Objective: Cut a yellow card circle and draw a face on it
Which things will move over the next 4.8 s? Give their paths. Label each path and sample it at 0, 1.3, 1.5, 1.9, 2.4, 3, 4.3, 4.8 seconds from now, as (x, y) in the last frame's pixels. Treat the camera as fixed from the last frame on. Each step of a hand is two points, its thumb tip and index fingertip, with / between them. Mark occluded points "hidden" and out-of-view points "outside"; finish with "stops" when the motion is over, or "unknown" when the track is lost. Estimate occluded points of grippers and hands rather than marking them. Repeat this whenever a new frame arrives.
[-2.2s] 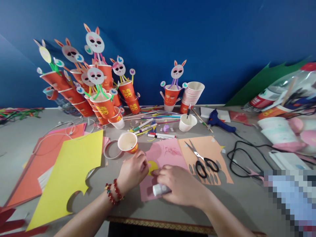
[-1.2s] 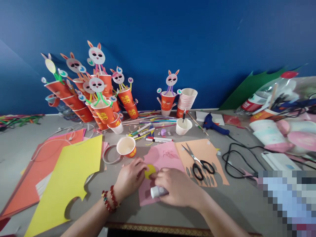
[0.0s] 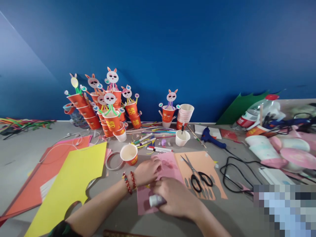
glue stick: hidden (173, 166) (171, 167) (165, 173) (167, 174) stops
left hand: (157, 170)/(161, 171) (161, 166)/(159, 167) (159, 163)/(158, 166) (153, 168)/(159, 167) (149, 174)/(162, 167) (151, 175)/(164, 169) (152, 177)/(160, 164) (151, 178)/(157, 163)

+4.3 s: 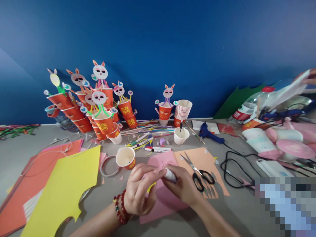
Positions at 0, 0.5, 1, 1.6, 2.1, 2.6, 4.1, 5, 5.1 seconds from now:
left hand: (152, 185)/(161, 171) (152, 186)/(158, 171) (151, 188)/(158, 172) (153, 188)/(159, 172) (152, 190)/(158, 173) (153, 189)/(158, 174) (152, 187)/(158, 173) (158, 179)/(164, 174) (158, 179)/(164, 174)

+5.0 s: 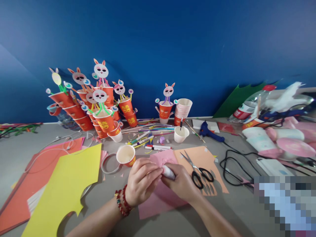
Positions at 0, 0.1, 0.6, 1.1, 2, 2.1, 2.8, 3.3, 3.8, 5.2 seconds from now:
glue stick: (168, 172) (168, 172) (167, 172) (168, 172) (175, 166) (174, 166) (174, 168) (173, 169) (167, 169) (158, 173)
small pink paper cutout: hidden hidden hidden hidden (160, 165) (159, 165) (162, 170) (161, 174) (148, 179) (148, 179)
left hand: (157, 176)/(164, 170) (157, 176)/(163, 171) (157, 176)/(163, 170) (157, 176)/(163, 170) (154, 163)/(156, 166) (155, 162)/(155, 166) (155, 173)/(163, 171) (156, 180)/(164, 175) (146, 161)/(153, 159) (150, 207)/(153, 188)
right hand: (162, 177)/(166, 180) (162, 177)/(165, 179) (160, 176)/(164, 180) (159, 176)/(163, 180) (162, 166)/(165, 169) (163, 166)/(164, 168) (164, 166)/(166, 169) (163, 172)/(166, 174) (158, 172)/(162, 174) (155, 176)/(155, 173)

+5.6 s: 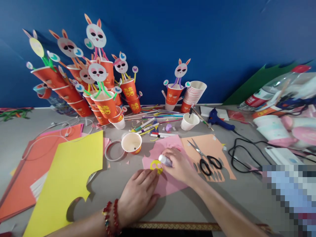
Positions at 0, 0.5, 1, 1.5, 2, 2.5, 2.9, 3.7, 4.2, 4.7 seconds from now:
glue stick: (165, 161) (165, 161) (164, 161) (164, 162) (164, 161) (164, 160) (165, 161) (164, 162) (167, 163) (200, 149)
left hand: (159, 192)/(161, 175) (158, 192)/(160, 175) (157, 192)/(160, 176) (157, 192)/(160, 176) (158, 192)/(161, 176) (157, 193)/(161, 176) (157, 192)/(161, 175) (156, 192)/(163, 174) (155, 195)/(164, 174) (155, 186)/(163, 174)
right hand: (161, 163)/(162, 161) (160, 163)/(162, 162) (160, 163)/(162, 162) (162, 162)/(162, 162) (160, 162)/(164, 162) (161, 162)/(163, 161) (161, 163)/(163, 161) (160, 163)/(162, 160) (162, 162)/(164, 163) (194, 140)/(193, 151)

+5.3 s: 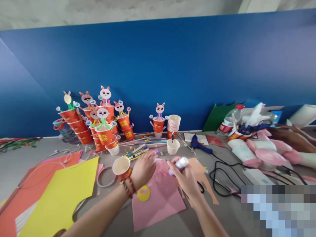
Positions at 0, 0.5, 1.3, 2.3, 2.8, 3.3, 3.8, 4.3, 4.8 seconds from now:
glue stick: (178, 166) (170, 168) (165, 171) (158, 142) (160, 144) stops
purple glue stick cap: (156, 152) (159, 153) (163, 162) (158, 138) (160, 140) stops
left hand: (155, 164)/(158, 159) (158, 152)/(160, 152) (162, 163)/(167, 158) (159, 145)/(155, 132) (162, 148)/(160, 137) (139, 191)/(142, 194) (132, 200)/(143, 191) (134, 200)/(143, 193) (136, 204)/(142, 187)
right hand: (169, 162)/(172, 168) (164, 170)/(167, 174) (163, 176)/(165, 180) (170, 162)/(170, 164) (172, 160)/(173, 163) (160, 168)/(165, 179) (147, 189)/(145, 192) (149, 194)/(146, 194) (151, 163)/(151, 165)

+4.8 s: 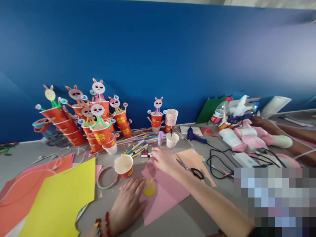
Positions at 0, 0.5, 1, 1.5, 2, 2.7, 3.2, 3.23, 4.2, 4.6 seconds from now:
white marker with black tip: (152, 155) (152, 141) (165, 198) (171, 211) (174, 183) (167, 185) stops
white marker cap: (144, 156) (145, 142) (147, 198) (148, 218) hidden hidden hidden hidden hidden hidden
left hand: (144, 199)/(149, 182) (145, 199)/(146, 179) (145, 199)/(147, 197) (150, 229)/(146, 228) (144, 201)/(151, 198) (144, 202)/(151, 194) (145, 203)/(150, 195) (145, 202)/(150, 195) stops
right hand: (154, 158)/(154, 160) (154, 143)/(154, 143) (160, 204)/(158, 200) (152, 210)/(161, 223) (164, 180)/(162, 181) (157, 185)/(160, 188) stops

